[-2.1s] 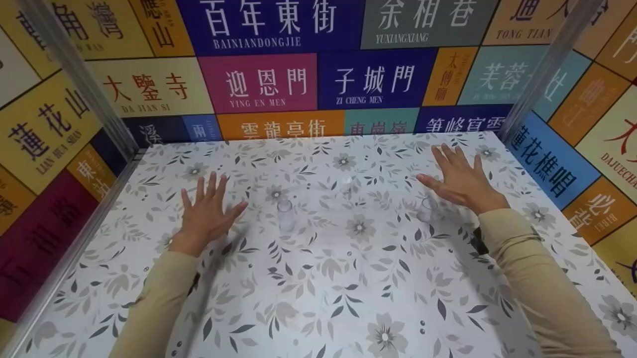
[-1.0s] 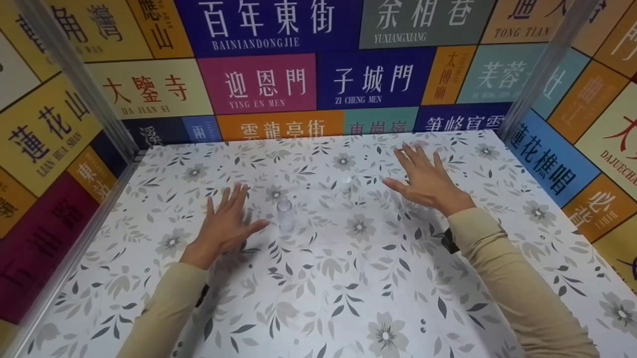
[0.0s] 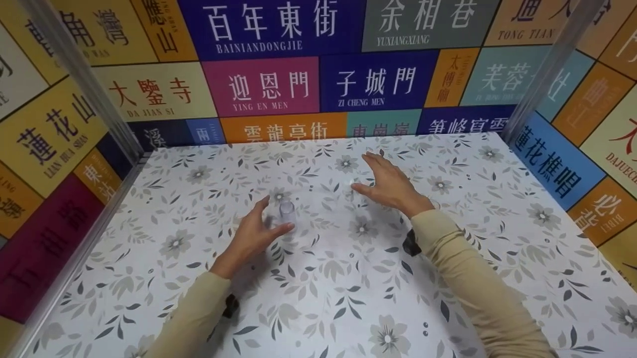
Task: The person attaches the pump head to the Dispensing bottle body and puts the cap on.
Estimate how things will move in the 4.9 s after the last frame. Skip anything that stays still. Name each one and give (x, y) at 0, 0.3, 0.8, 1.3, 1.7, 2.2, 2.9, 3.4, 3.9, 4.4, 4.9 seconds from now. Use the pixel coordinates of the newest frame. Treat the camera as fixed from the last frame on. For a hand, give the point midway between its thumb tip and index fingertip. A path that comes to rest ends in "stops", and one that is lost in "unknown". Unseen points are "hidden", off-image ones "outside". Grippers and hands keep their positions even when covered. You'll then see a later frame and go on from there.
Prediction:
white pump head: (350, 189) (350, 189) (350, 189) (350, 189) (353, 185) (352, 183) (352, 176) (341, 172) (336, 169) (330, 169) (323, 169)
right hand: (364, 165) (361, 167) (358, 174) (354, 177) (353, 180) (354, 182) (355, 174) (345, 169) (340, 166) (335, 166) (326, 165)

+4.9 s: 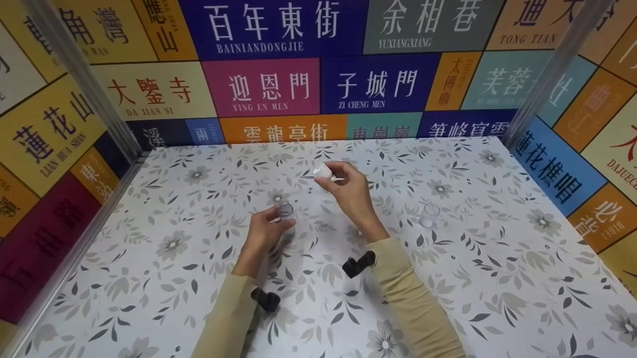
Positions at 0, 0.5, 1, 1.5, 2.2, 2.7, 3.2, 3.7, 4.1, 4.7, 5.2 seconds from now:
white pump head: (322, 172) (313, 177) (302, 179) (292, 185) (285, 194) stops
right hand: (325, 168) (317, 170) (307, 171) (298, 178) (291, 188) stops

